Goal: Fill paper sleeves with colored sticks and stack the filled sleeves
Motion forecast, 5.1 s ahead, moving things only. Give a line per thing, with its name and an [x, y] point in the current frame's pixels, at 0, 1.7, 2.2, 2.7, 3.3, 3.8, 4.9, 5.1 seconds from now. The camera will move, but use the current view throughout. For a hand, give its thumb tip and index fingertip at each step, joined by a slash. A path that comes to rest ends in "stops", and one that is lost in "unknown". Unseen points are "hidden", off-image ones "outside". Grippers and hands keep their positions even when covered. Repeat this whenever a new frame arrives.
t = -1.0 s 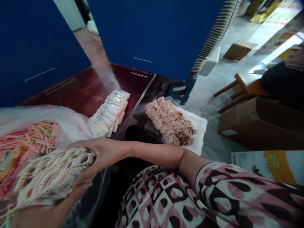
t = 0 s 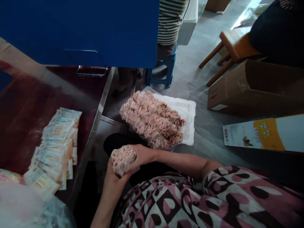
bundle of filled paper sleeves: [123, 159] [160, 113] hidden hidden hidden hidden hidden hidden
bundle of filled paper sleeves: [62, 132] [62, 132] [62, 132] [62, 132] [62, 132] hidden [57, 155] [53, 157]
left hand: [131, 166]/[115, 152] [126, 168]/[124, 159] [125, 173]/[123, 162] outside outside [57, 181]/[53, 171] [60, 178]/[54, 167] [60, 178]/[56, 167]
right hand: [127, 176]/[117, 153] [164, 119]/[157, 113] unknown

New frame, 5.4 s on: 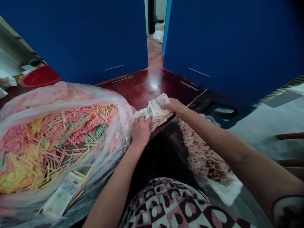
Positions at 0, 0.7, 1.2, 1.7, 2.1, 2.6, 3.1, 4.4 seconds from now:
bundle of filled paper sleeves: [160, 108] [168, 96] [161, 94] [159, 95] [160, 93] [161, 92] [163, 93] [162, 94]
left hand: [151, 122]/[150, 117] [152, 106]/[147, 102] [165, 99]/[161, 95] [159, 100]/[157, 96] [160, 97]/[157, 93] [152, 95]/[148, 92] [157, 85]/[162, 89] [165, 104]/[160, 91]
right hand: [160, 108]/[161, 103] [171, 96]/[171, 92] [164, 94]/[164, 90] [166, 94]/[162, 92] [166, 92]/[167, 91] [175, 88]/[176, 88] [164, 92]/[164, 90] [164, 100]/[160, 89]

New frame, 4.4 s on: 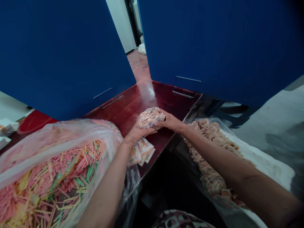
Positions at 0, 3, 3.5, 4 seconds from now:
bundle of filled paper sleeves: [151, 118] [144, 115] [145, 117] [145, 118]
right hand: [153, 126]/[148, 110] [147, 125]/[147, 113] [147, 127]/[143, 111] [145, 127]/[142, 112]

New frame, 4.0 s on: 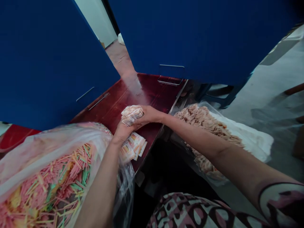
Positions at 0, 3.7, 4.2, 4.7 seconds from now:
left hand: [142, 123]/[138, 112] [169, 114]/[166, 103] [173, 120]/[168, 108] [138, 152]/[140, 141]

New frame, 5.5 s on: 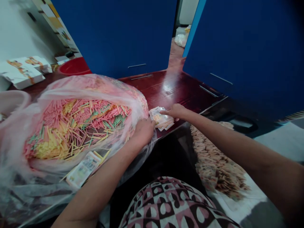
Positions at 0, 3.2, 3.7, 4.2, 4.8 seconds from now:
bundle of filled paper sleeves: [161, 118] [186, 103] [249, 132] [231, 131] [228, 126]
left hand: [150, 126]/[152, 126] [183, 116]/[184, 97] [177, 117]/[173, 109] [176, 118]/[183, 107] [178, 117]/[178, 109]
right hand: [158, 112]/[170, 119] [189, 106]/[187, 103] [250, 134]/[250, 132] [230, 134]/[230, 132] [230, 130]/[235, 127]

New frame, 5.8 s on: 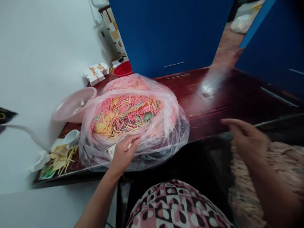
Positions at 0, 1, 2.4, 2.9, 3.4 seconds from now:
left hand: [140, 140]/[142, 138] [117, 148]/[118, 145] [111, 141]/[113, 138] [111, 140]/[114, 143] [111, 140]/[115, 142]
right hand: [219, 121]/[212, 117] [153, 121]/[156, 107] [102, 139]/[118, 142] [110, 125]/[111, 127] [109, 118]/[107, 119]

